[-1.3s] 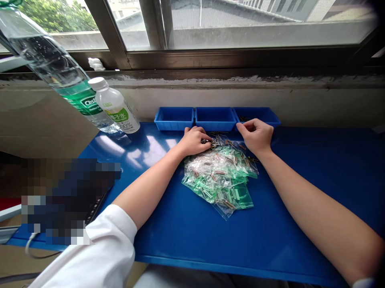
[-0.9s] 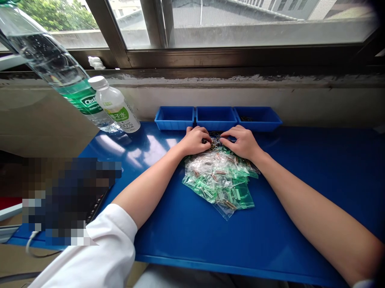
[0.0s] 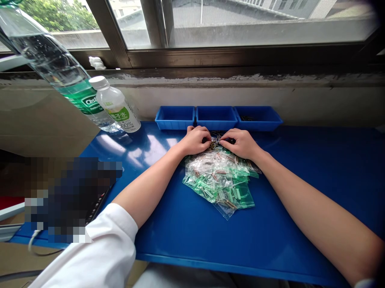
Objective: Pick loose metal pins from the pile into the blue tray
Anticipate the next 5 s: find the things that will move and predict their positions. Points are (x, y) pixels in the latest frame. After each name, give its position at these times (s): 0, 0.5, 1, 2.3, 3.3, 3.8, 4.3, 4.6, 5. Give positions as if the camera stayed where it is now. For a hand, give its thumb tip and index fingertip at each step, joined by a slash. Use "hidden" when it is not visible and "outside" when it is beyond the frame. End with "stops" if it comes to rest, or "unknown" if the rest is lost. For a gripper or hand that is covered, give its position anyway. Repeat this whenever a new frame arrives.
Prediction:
thin metal pin: hidden (218, 135) (225, 127) hidden hidden hidden hidden hidden hidden
left hand: (211, 141)/(210, 144) (214, 133)/(214, 135) (210, 135)/(212, 131) (211, 139)/(214, 137) (212, 140)/(213, 136) (208, 138)/(211, 137) (207, 139)/(213, 139) (210, 138)/(215, 139) (213, 135)/(219, 130)
right hand: (222, 142)/(220, 142) (222, 137)/(219, 137) (232, 128)/(230, 129) (246, 122)/(244, 123) (222, 140)/(218, 135) (224, 142)/(218, 141) (221, 137)/(217, 134) (221, 138)/(217, 138) (219, 138)/(217, 138)

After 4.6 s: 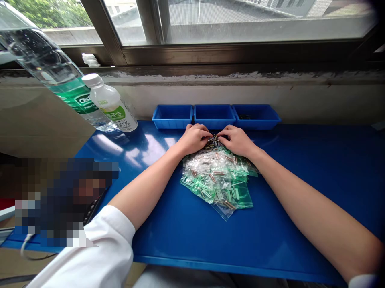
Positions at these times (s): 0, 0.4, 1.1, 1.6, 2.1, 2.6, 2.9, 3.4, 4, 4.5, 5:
thin metal pin: hidden (214, 133) (223, 124) (245, 114) hidden hidden hidden hidden hidden hidden hidden
thin metal pin: hidden hidden hidden hidden hidden hidden (214, 134) (222, 126) (244, 117) hidden hidden
left hand: (208, 137)/(213, 137) (211, 134)/(217, 129) (212, 137)/(216, 130) (211, 139)/(212, 140) (209, 140)/(211, 142) (210, 135)/(211, 137) (212, 131)/(213, 133) (212, 132)/(213, 134) (211, 141)/(211, 140) stops
right hand: (219, 137)/(216, 137) (217, 137)/(215, 136) (227, 125)/(229, 129) (250, 115)/(252, 120) (245, 120)/(248, 119) (223, 134)/(221, 136) (217, 140)/(214, 137) (229, 126)/(229, 129) (249, 118)/(250, 122) (244, 120)/(246, 120) (224, 133)/(223, 131)

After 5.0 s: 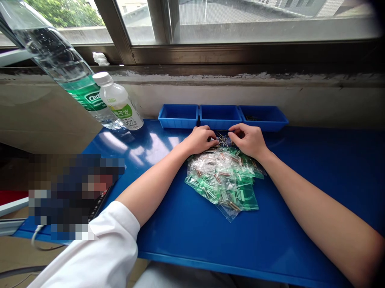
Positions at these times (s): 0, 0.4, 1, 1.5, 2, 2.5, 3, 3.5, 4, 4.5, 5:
thin metal pin: hidden hidden (223, 132) (236, 117) (251, 119) hidden hidden hidden hidden hidden hidden
thin metal pin: hidden hidden hidden hidden hidden hidden hidden hidden (221, 137) (227, 132) (259, 114)
left hand: (218, 142)/(217, 140) (212, 134)/(218, 130) (217, 136)/(227, 127) (214, 136)/(219, 131) (212, 138)/(218, 139) (211, 140)/(216, 142) (210, 141)/(217, 143) (215, 135)/(220, 136) (218, 135)/(221, 135) (216, 132)/(220, 132) (210, 140)/(216, 136)
right hand: (229, 134)/(229, 132) (224, 140)/(222, 138) (225, 136)/(223, 135) (241, 123)/(240, 127) (255, 119)/(255, 125) (249, 119)/(252, 127) (229, 132)/(230, 136) (225, 140)/(223, 138) (225, 138)/(223, 140) (235, 130)/(234, 137) (265, 118)/(263, 122)

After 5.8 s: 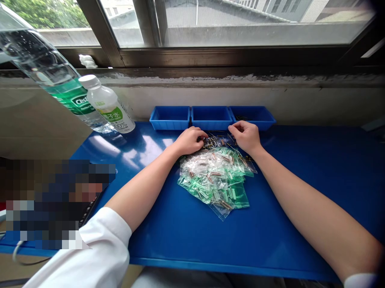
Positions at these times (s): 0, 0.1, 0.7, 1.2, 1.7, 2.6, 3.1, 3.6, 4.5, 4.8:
thin metal pin: hidden hidden hidden (211, 136) (234, 119) hidden hidden hidden hidden hidden
thin metal pin: hidden hidden hidden hidden hidden hidden (214, 137) (245, 119) hidden hidden
left hand: (201, 141)/(209, 139) (200, 141)/(209, 139) (205, 135)/(209, 134) (208, 130)/(209, 130) (200, 136)/(206, 136) (204, 139)/(205, 140) (210, 136)/(206, 138) (208, 131)/(204, 135) (132, 163)/(113, 164) (162, 139)/(148, 134)
right hand: (230, 127)/(231, 131) (224, 131)/(225, 134) (216, 140)/(214, 137) (215, 140)/(213, 140) (238, 122)/(236, 126) (227, 127)/(231, 135) (218, 137)/(216, 139) (247, 119)/(248, 124) (242, 120)/(243, 131) (236, 123)/(240, 135)

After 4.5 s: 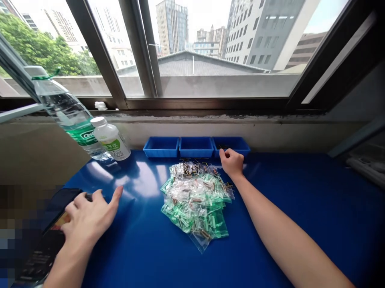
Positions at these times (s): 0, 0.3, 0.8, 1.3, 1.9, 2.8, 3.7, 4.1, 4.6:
left hand: (122, 190)/(105, 190) (152, 167)/(141, 162) (193, 159)/(192, 160) (185, 156)/(185, 157) (128, 181)/(111, 184) (192, 161)/(192, 159) (198, 164)/(197, 165) (197, 163)/(194, 165) (193, 162)/(195, 162)
right hand: (222, 150)/(225, 159) (216, 152)/(221, 163) (202, 169)/(201, 165) (201, 169)/(201, 166) (202, 168)/(202, 167) (207, 164)/(207, 164) (199, 164)/(200, 165) (201, 164)/(203, 165) (206, 159)/(209, 160)

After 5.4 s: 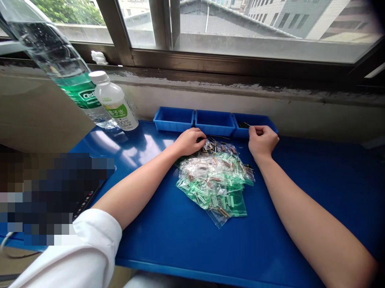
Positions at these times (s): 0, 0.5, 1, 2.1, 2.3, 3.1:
left hand: (206, 140)/(208, 140) (205, 140)/(207, 141) (206, 140)/(207, 141) (216, 141)/(217, 142) (214, 141)/(213, 142) (212, 139)/(210, 140)
right hand: (252, 126)/(252, 129) (248, 128)/(247, 130) (221, 146)/(220, 145) (221, 137)/(223, 138) (220, 138)/(221, 138) (218, 142)/(219, 143)

